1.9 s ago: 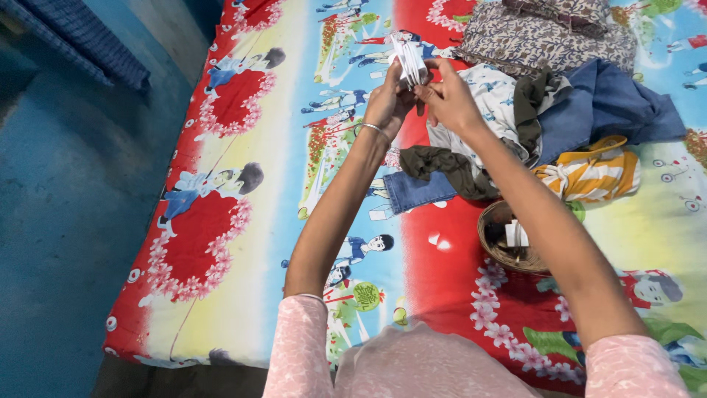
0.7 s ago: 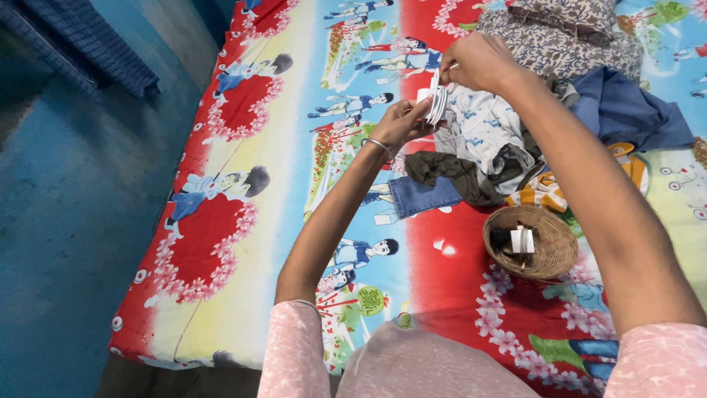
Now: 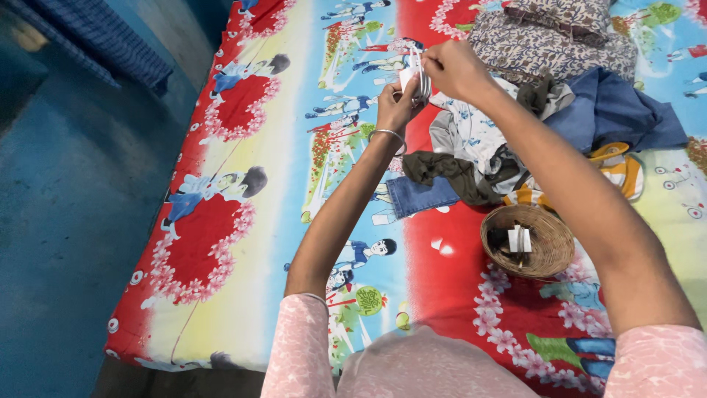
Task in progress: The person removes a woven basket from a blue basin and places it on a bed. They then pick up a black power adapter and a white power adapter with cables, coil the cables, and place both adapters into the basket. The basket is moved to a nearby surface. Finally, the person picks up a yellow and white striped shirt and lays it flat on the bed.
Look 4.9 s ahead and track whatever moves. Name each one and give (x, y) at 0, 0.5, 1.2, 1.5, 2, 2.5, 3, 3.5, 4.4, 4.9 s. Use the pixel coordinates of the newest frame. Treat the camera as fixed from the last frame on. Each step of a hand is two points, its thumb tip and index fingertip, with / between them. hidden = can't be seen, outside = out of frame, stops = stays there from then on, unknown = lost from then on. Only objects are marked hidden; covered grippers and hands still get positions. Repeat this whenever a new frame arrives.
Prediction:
white power adapter with cable: (414, 77) (397, 68) (382, 62) (396, 65) (418, 88) (421, 98) (401, 85) (388, 73) (396, 67) (435, 97)
left hand: (415, 77)/(417, 84) (394, 63)/(406, 77) (364, 56)/(393, 64) (378, 62)/(404, 74) (406, 82)/(414, 105) (414, 93)/(418, 109) (398, 81)/(403, 98) (384, 67)/(396, 78) (382, 63)/(404, 73) (423, 93)/(430, 105)
right hand: (425, 62)/(427, 63) (414, 83)/(409, 57) (404, 110)/(402, 114) (413, 112)/(407, 118) (446, 87)/(433, 80) (434, 67)/(442, 60) (411, 73)/(415, 73) (406, 99)/(400, 68) (415, 106)/(408, 103) (443, 116)/(432, 105)

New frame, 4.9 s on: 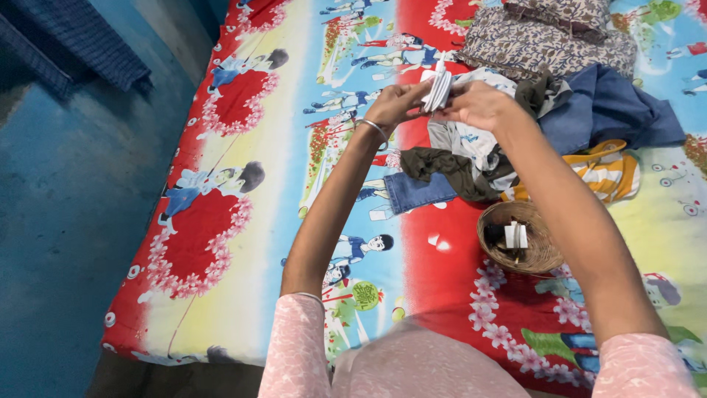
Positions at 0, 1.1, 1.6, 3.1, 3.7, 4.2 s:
white power adapter with cable: (437, 88) (529, 154) (556, 183) (499, 241) (499, 252) (485, 254)
left hand: (426, 85)/(432, 97) (528, 153)/(520, 152) (553, 178)/(546, 179) (502, 239)/(498, 240) (488, 231)/(484, 233) (488, 232)/(484, 231)
right hand: (445, 108)/(434, 97) (546, 144)/(535, 142) (571, 174)/(563, 175) (497, 232)/(503, 227) (497, 241)/(500, 236) (484, 257)/(492, 251)

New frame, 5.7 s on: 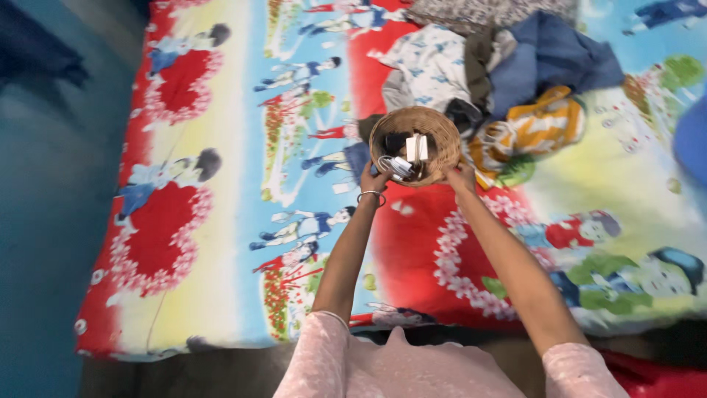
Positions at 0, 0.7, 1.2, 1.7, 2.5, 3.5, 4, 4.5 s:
woven basket: (414, 146) (309, 120) (261, 120) (197, 133) (109, 154) outside outside outside
left hand: (395, 168)/(379, 154) (282, 153)/(267, 140) (237, 157)/(222, 146) (173, 169)/(161, 159) (86, 190)/(71, 186) outside outside outside
right hand: (442, 166)/(443, 162) (333, 140)/(333, 137) (287, 138)/(289, 135) (218, 144)/(221, 141) (134, 154)/(140, 153) outside outside outside

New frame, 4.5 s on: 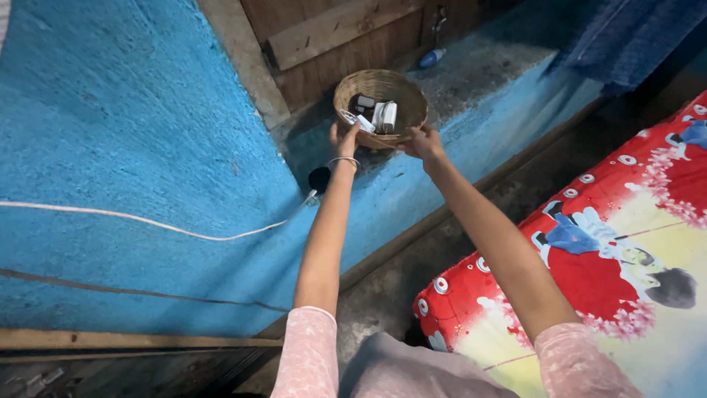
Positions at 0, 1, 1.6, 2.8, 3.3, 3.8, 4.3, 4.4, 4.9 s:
woven basket: (380, 108) (426, 137) (426, 137) (426, 137) hidden hidden hidden hidden hidden
left hand: (359, 120)/(343, 114) (410, 150)/(395, 158) (596, 215)/(573, 204) outside outside outside outside unknown
right hand: (410, 124)/(408, 123) (517, 153)/(521, 154) outside outside outside unknown

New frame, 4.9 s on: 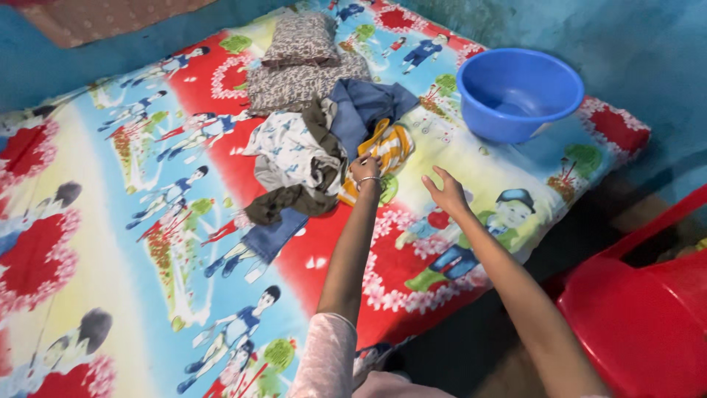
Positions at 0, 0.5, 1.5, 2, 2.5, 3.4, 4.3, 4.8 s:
blue plastic basin: (517, 94) (517, 94) (532, 66) (517, 78) (493, 94) stops
yellow and white striped shirt: (381, 155) (381, 155) (381, 155) (381, 155) (381, 155) (371, 148) (366, 148) (325, 129)
left hand: (370, 151)/(367, 147) (396, 130)/(393, 124) (396, 129)/(392, 127) (392, 138)/(387, 136) (360, 163)/(355, 162) (323, 164)/(322, 164) (339, 109)/(338, 111) (285, 63)/(286, 62)
right hand: (423, 178)/(435, 166) (450, 133)/(458, 129) (537, 87)/(533, 96) (491, 121)/(489, 126) (431, 142)/(422, 139) (350, 155)/(354, 149) (369, 126)/(362, 128) (367, 147)/(354, 128)

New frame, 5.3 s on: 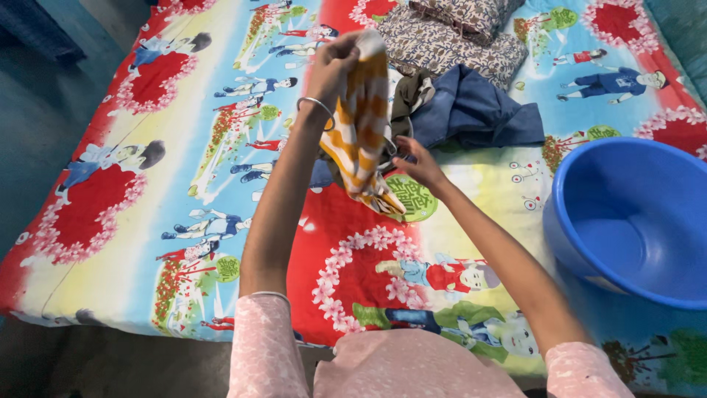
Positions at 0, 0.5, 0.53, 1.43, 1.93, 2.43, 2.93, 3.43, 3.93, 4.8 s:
yellow and white striped shirt: (360, 127) (401, 147) (400, 147) (397, 126) (441, 108) (539, 164) (433, 203) (411, 249) (404, 246) (405, 249)
left hand: (357, 50)/(364, 33) (391, 52)/(410, 41) (387, 51)/(406, 38) (341, 39)/(360, 20) (369, 53)/(385, 18) (540, 183)/(553, 129) (383, 226)/(380, 184) (308, 281)/(306, 257) (340, 212)/(337, 189) (359, 242)/(371, 205)
right hand: (394, 162)/(396, 139) (416, 163)/(403, 160) (416, 166)/(403, 163) (474, 111)/(480, 105) (601, 44)/(602, 44) unknown

